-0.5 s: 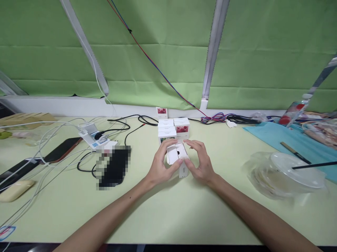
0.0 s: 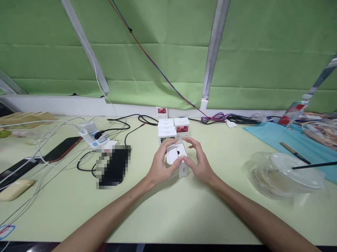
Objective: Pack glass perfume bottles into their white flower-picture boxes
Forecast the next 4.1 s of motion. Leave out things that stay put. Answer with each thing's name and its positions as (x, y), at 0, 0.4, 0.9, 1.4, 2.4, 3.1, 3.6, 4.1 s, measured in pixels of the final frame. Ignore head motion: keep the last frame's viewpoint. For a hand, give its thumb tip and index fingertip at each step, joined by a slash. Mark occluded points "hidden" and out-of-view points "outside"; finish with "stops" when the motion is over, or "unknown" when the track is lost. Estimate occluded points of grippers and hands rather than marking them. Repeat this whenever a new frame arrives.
left hand: (181, 156)/(178, 143) (181, 157)/(179, 144) (181, 159)/(175, 141) (181, 159)/(173, 140) (179, 158)/(176, 143) (179, 154)/(184, 147) (179, 151)/(184, 148) (177, 152)/(178, 148)
right hand: (184, 157)/(184, 139) (183, 156)/(180, 143) (183, 155)/(181, 145) (183, 155)/(182, 146) (189, 147)/(187, 146) (192, 145)/(191, 148) (196, 144)/(193, 152) (194, 146)/(195, 154)

